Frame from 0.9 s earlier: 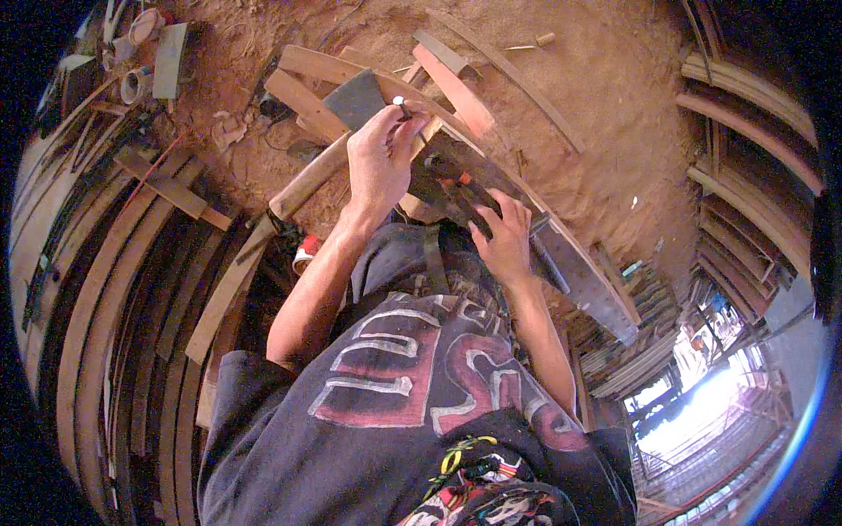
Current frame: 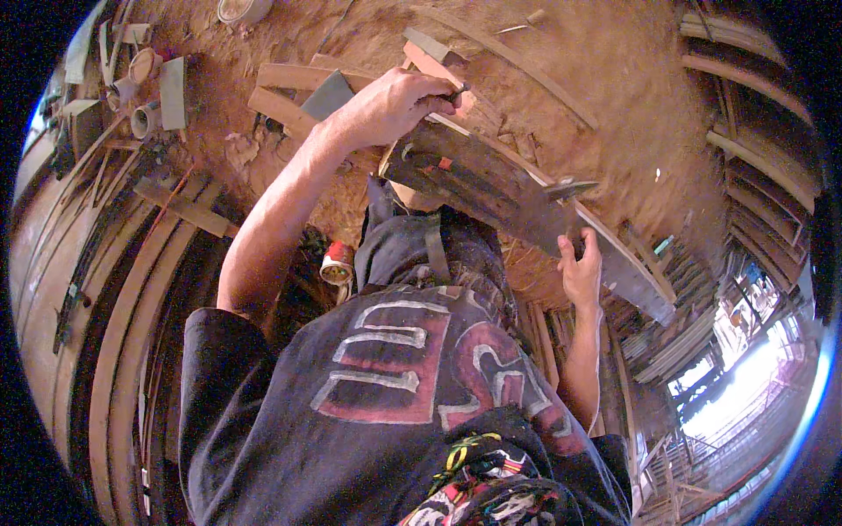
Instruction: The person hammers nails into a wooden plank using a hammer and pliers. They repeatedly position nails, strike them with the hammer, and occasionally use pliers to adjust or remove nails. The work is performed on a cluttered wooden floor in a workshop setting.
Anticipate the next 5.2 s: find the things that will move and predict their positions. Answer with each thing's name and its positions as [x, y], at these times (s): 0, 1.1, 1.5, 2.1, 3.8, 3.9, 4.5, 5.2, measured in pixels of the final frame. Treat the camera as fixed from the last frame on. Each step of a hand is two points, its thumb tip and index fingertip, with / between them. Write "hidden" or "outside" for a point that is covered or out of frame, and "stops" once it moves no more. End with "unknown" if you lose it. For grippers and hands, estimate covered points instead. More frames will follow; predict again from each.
hammer with wooden handle: [574, 218] [555, 129] [578, 118] [595, 122] [579, 250] stops
long pincer pliers with orange bands: [462, 176] [462, 176] [462, 176] [462, 176] [462, 176] [462, 176] [475, 179] [506, 191]
thin metal punch rod: [447, 96] [472, 80] [467, 88] [464, 96] [372, 28] [356, 30] [334, 79] [316, 131]
left hand: [442, 107]/[451, 99] [469, 95]/[469, 89] [462, 102]/[465, 93] [460, 108]/[461, 102] [382, 28]/[372, 12] [364, 34]/[354, 18] [325, 82]/[312, 73] [424, 132]/[435, 119]
right hand: [561, 236]/[572, 230] [550, 179]/[566, 156] [549, 171]/[555, 153] [545, 170]/[564, 151] [489, 217]/[507, 194] [482, 216]/[501, 191] [489, 211]/[497, 183] [499, 223]/[509, 220]

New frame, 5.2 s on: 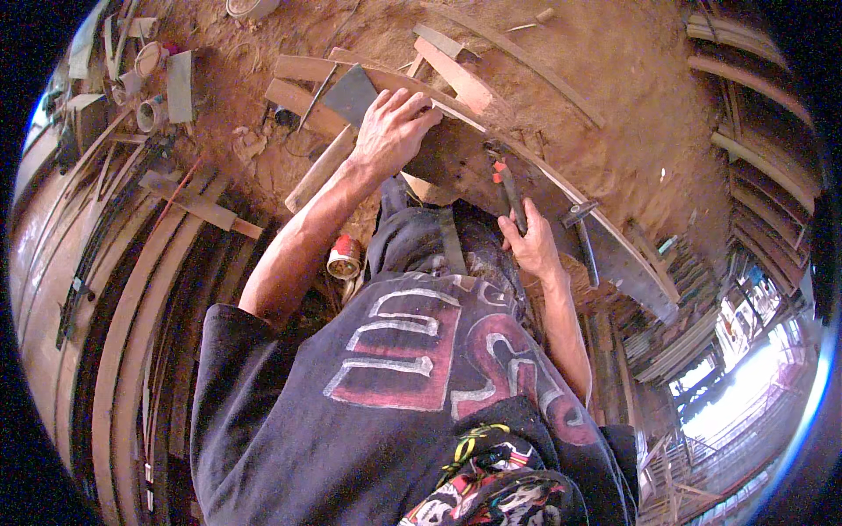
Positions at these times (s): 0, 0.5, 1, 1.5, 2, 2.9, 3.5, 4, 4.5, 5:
long pincer pliers with orange bands: [508, 187] [565, 148] [475, 193] [469, 205] [466, 189] [464, 165] [464, 157] [460, 189] [463, 205] [462, 218]
left hand: [425, 127]/[436, 115] [477, 188]/[464, 189] [452, 158]/[481, 175] [443, 179]/[461, 189] [465, 186]/[484, 198] [467, 173]/[492, 192] [471, 173]/[489, 184] [469, 184]/[483, 192] [473, 190]/[478, 185] [477, 223]/[472, 191]
right hand: [500, 218]/[510, 216] [541, 191]/[554, 188] [507, 237]/[481, 198] [509, 237]/[477, 204] [515, 227]/[476, 189] [519, 203]/[472, 171] [505, 190]/[473, 169] [502, 225]/[475, 198] [502, 238]/[480, 212] [490, 270]/[462, 240]

